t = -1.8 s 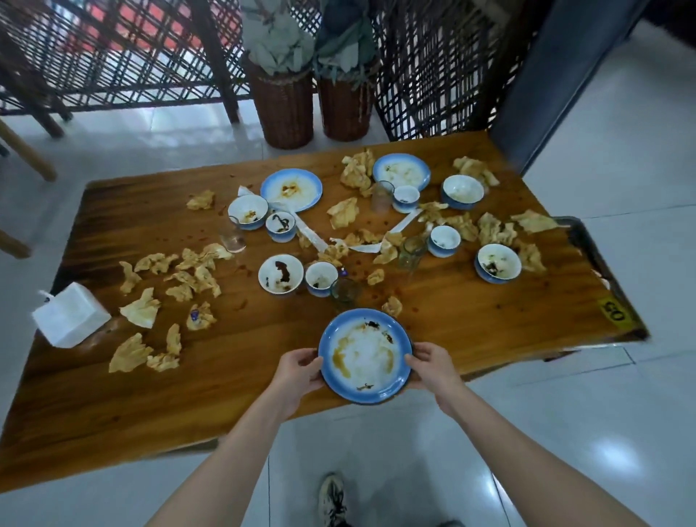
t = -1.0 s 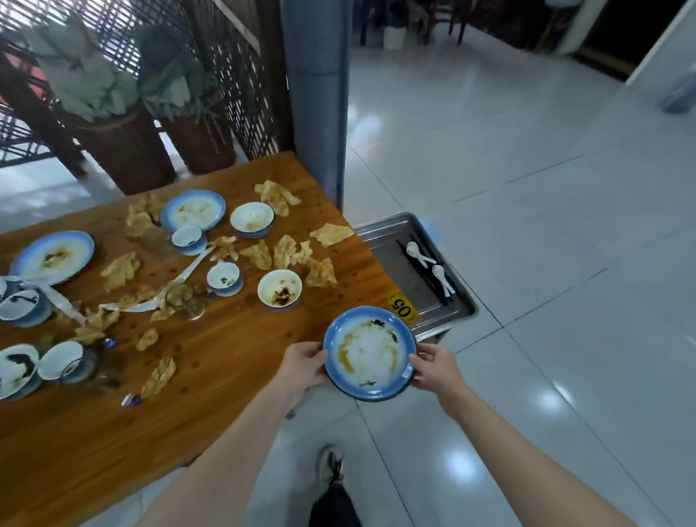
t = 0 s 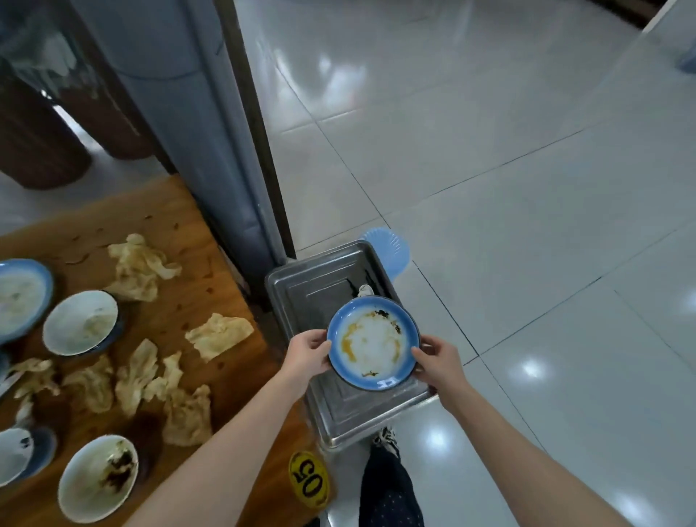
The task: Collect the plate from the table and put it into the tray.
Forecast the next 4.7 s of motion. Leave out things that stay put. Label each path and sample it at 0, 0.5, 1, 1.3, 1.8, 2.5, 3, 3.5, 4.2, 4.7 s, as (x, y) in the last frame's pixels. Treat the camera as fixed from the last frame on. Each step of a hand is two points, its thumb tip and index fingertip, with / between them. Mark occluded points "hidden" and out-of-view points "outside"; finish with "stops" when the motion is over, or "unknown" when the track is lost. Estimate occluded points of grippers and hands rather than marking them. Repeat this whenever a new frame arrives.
blue-rimmed dirty plate: (373, 342) (360, 325) (348, 332) stops
left hand: (330, 340)/(332, 334) (330, 332)/(329, 329) (324, 342)/(321, 338) (333, 348)/(324, 342) (319, 319)/(309, 308) (171, 341)/(171, 317) outside outside outside outside
right hand: (412, 350)/(411, 342) (388, 324)/(389, 317) (372, 328)/(368, 325) (371, 330)/(370, 328) (361, 304)/(358, 291) (264, 302)/(260, 279) (125, 359)/(121, 330) outside (45, 294)/(61, 269) (50, 287)/(51, 273)

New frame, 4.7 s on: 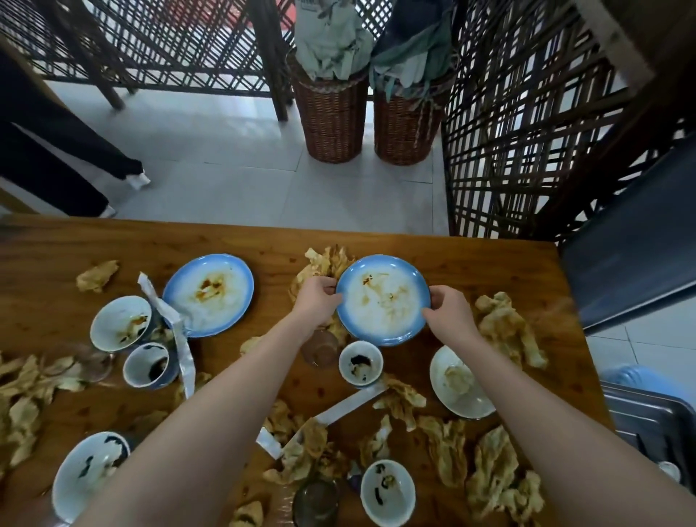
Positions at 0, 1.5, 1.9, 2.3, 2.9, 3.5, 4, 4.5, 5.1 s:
blue-rimmed dirty plate: (383, 300) (210, 291) (210, 290) (221, 284) (280, 279) (455, 446) outside outside outside
blue-rimmed dirty plate: (208, 294) (208, 294) (208, 294) (216, 287) (274, 283) (452, 455) hidden hidden hidden
left hand: (340, 294)/(331, 281) (156, 294)/(158, 297) (159, 283)/(161, 287) (172, 275)/(187, 278) (227, 261)/(241, 243) (384, 401)/(392, 355) outside outside outside
right hand: (424, 308)/(423, 293) (244, 298)/(253, 281) (243, 294)/(268, 278) (252, 292)/(258, 273) (315, 299)/(332, 272) (517, 507)/(555, 457) outside outside outside

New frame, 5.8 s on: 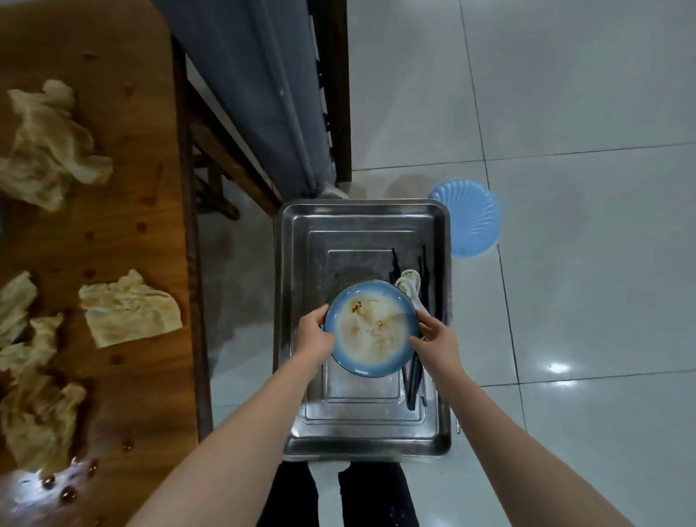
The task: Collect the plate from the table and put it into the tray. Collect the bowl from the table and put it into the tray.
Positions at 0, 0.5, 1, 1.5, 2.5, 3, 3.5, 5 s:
left hand: (338, 333)/(328, 304) (334, 334)/(322, 308) (341, 331)/(330, 298) (225, 313)/(211, 265) outside outside outside outside
right hand: (407, 347)/(406, 311) (397, 343)/(402, 316) (402, 328)/(409, 296) (308, 279)/(309, 229) outside outside outside outside/(14, 190)

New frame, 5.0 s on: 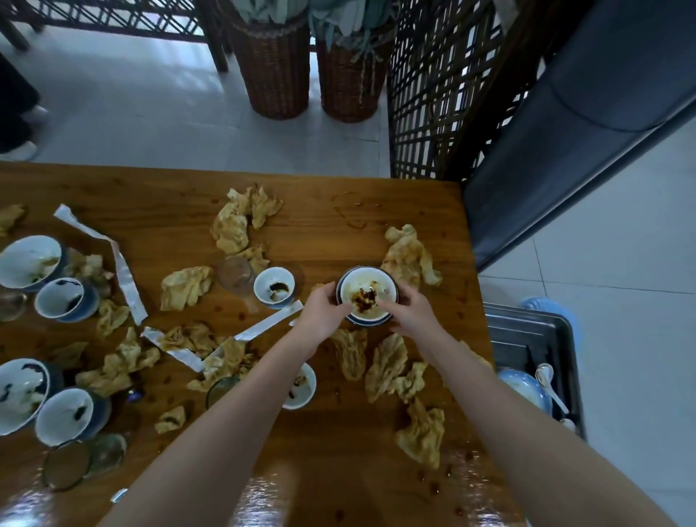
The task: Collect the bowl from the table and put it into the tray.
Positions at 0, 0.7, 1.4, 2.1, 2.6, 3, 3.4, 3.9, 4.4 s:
white and blue bowl with red-brown sauce: (367, 294) (483, 315) (518, 335) (490, 337) (495, 341) (495, 341) (495, 341) (495, 341) hidden
white and blue bowl with pale residue: (367, 301) (484, 323) (520, 338) (491, 340) hidden hidden hidden hidden hidden
left hand: (350, 302)/(341, 284) (467, 326)/(468, 301) (506, 341)/(499, 324) (484, 347)/(464, 326) (519, 337)/(500, 309) (504, 328)/(490, 299) (401, 358)/(391, 323) (218, 421)/(215, 384) (28, 452)/(23, 414)
right hand: (376, 296)/(390, 281) (495, 329)/(504, 307) (530, 347)/(527, 328) (500, 350)/(500, 333) (539, 338)/(536, 316) (542, 330)/(535, 300) (459, 348)/(455, 313) (327, 381)/(329, 349) (162, 406)/(163, 367)

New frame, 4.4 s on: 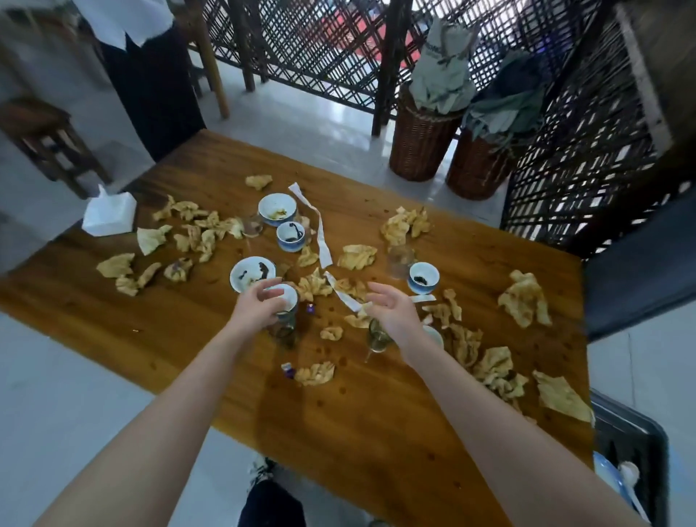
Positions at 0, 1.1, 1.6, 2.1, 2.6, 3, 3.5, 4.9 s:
white and blue bowl with dark streaks: (252, 275) (262, 231) (276, 187) (278, 202) (286, 184) (322, 203) (445, 331) outside
white and blue bowl with food scraps: (277, 209) (277, 209) (277, 209) (278, 205) (286, 188) (321, 208) (440, 339) outside
left hand: (285, 299)/(281, 280) (253, 236)/(255, 222) (270, 188)/(274, 185) (270, 194)/(267, 199) (283, 180)/(287, 185) (318, 201)/(320, 207) (440, 325)/(440, 318) outside
right hand: (364, 305)/(366, 285) (272, 233)/(275, 222) (281, 194)/(285, 183) (280, 201)/(286, 205) (284, 188)/(292, 186) (319, 203)/(332, 201) (475, 342)/(469, 334) outside

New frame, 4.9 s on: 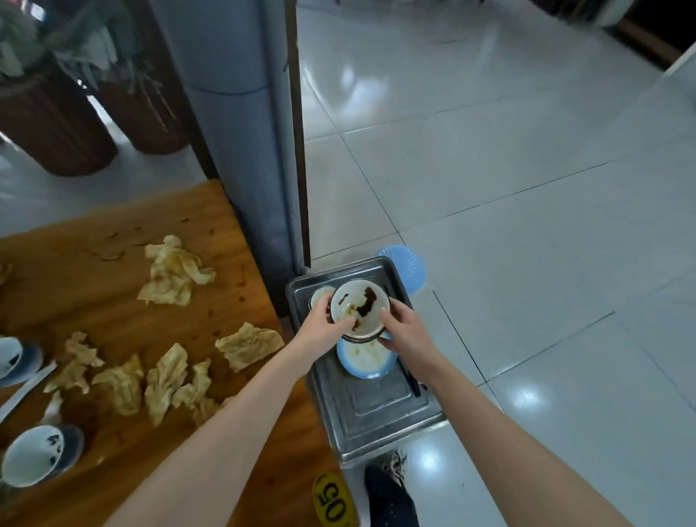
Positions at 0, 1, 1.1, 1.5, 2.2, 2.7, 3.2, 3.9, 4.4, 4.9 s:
white and blue bowl with dark streaks: (360, 309) (363, 280) (362, 280) (365, 291) stops
small white and blue cup: (39, 455) (39, 455) (39, 455) (39, 455) (39, 455) (39, 455) (39, 455) (39, 455) (39, 455) outside
left hand: (355, 316)/(346, 297) (365, 286)/(347, 278) (364, 286)/(346, 278) (368, 295)/(348, 290) (362, 288)/(340, 277) (295, 291)/(275, 273) (118, 394)/(100, 372) (18, 515)/outside (26, 506)/outside outside
right hand: (380, 308)/(373, 300) (374, 275)/(370, 272) (373, 275)/(370, 272) (377, 286)/(372, 281) (384, 277)/(379, 258) (355, 257)/(345, 235) (201, 314)/(189, 280) (71, 457)/(65, 417) (67, 474)/(65, 413) outside

